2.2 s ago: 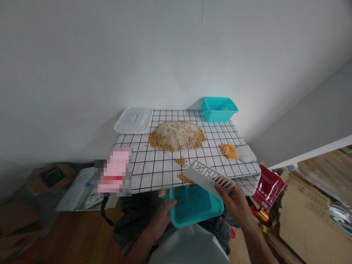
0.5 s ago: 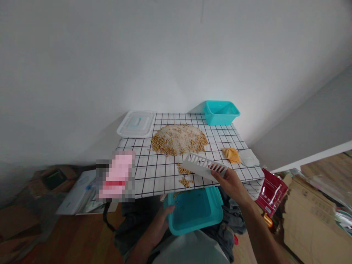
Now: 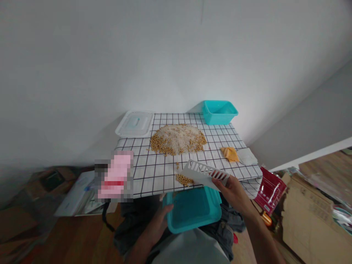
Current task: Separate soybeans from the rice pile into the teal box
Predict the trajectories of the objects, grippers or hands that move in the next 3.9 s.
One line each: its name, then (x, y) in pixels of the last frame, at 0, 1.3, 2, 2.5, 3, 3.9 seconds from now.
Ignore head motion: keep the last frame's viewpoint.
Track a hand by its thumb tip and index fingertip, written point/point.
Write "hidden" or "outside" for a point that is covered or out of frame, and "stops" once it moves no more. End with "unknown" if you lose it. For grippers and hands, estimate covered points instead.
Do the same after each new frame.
white slotted plastic scraper: (204, 175) (198, 159) (194, 163) (196, 173) (199, 179) (189, 160)
left hand: (172, 211)/(174, 198) (171, 203)/(172, 191) (170, 204)/(175, 197) (170, 204)/(173, 193) unknown
right hand: (213, 179)/(207, 174) (206, 163)/(200, 159) (203, 165)/(197, 161) (206, 174)/(199, 170) (209, 183)/(202, 177) (198, 163)/(192, 160)

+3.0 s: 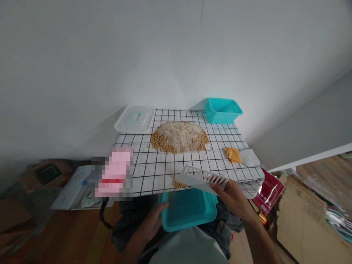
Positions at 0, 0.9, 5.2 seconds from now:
teal plastic box: (189, 209) (188, 208) (187, 200)
white slotted plastic scraper: (202, 180) (192, 160) (219, 195)
right hand: (212, 184)/(205, 178) (202, 164)/(196, 160) (237, 190)/(228, 186)

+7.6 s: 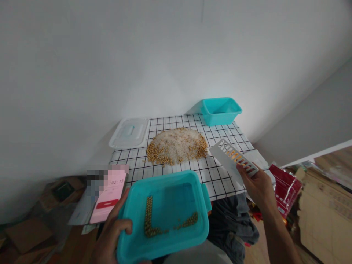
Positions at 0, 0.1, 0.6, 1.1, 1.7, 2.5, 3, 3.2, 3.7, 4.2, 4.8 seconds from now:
teal plastic box: (164, 215) (163, 216) (164, 216) (165, 216) (165, 215) (165, 215) (202, 261) outside (216, 230) (214, 230) outside
white slotted plastic scraper: (232, 161) (233, 162) (226, 164) (223, 164) (226, 166) (226, 168) (245, 185) (242, 190) (235, 188) (237, 205) (237, 164)
left hand: (150, 251)/(130, 235) (149, 251)/(129, 235) (150, 252)/(130, 234) (151, 254)/(130, 234) (150, 249)/(130, 234) (150, 249)/(130, 234) outside outside (206, 262)/(190, 240) (205, 260)/(189, 239) outside
right hand: (239, 166)/(238, 165) (239, 168)/(239, 167) (233, 171)/(232, 169) (231, 170)/(230, 167) (233, 171)/(232, 171) (234, 175)/(232, 173) (255, 194)/(253, 192) (253, 200)/(249, 194) (247, 195)/(242, 190) (252, 211)/(244, 205) (246, 172)/(242, 165)

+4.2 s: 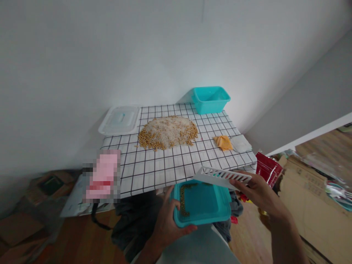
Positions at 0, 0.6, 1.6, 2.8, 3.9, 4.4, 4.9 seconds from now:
teal plastic box: (202, 202) (200, 227) (195, 222) (206, 199) (198, 198) stops
white slotted plastic scraper: (221, 178) (222, 144) (218, 134) (218, 137) (206, 180) (214, 141) (207, 145)
left hand: (193, 226)/(179, 210) (175, 249)/(164, 241) (176, 256)/(162, 237) (196, 220)/(183, 204) (190, 216)/(176, 203) (188, 219)/(174, 205) (189, 220)/(175, 206)
right hand: (233, 181)/(227, 178) (230, 150)/(227, 146) (223, 137)/(223, 139) (224, 142)/(222, 139) (217, 181)/(207, 177) (220, 144)/(217, 140) (216, 147)/(212, 142)

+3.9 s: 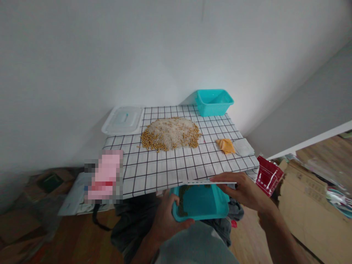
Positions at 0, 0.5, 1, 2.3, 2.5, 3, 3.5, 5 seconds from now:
white slotted plastic scraper: (209, 183) (217, 144) (210, 148) (231, 168) (227, 165) (199, 165) (211, 176) (214, 154)
right hand: (221, 185)/(210, 180) (223, 148)/(220, 143) (219, 150)/(215, 145) (239, 175)/(235, 170) (234, 170)/(230, 165) (207, 167)/(201, 164) (217, 180)/(210, 177) (222, 159)/(219, 155)

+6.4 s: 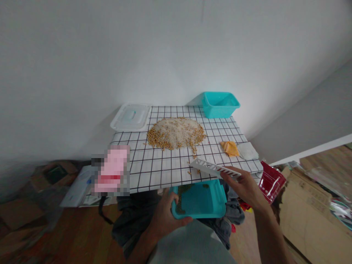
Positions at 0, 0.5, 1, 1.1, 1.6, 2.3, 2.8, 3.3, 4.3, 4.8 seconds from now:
white slotted plastic scraper: (214, 169) (212, 176) (219, 170) (218, 165) (208, 165) (220, 177) (226, 163) (224, 165) (220, 170) (220, 159)
left hand: (190, 218)/(177, 205) (190, 219)/(177, 206) (190, 221)/(176, 207) (190, 225)/(177, 209) stops
right hand: (223, 174)/(218, 170) (220, 180)/(213, 176) (228, 175)/(223, 172) (227, 171)/(222, 167) (215, 168)/(210, 167) (225, 180)/(219, 179) (234, 168)/(230, 162) (232, 169)/(229, 164) (228, 174)/(223, 172) (227, 164)/(224, 159)

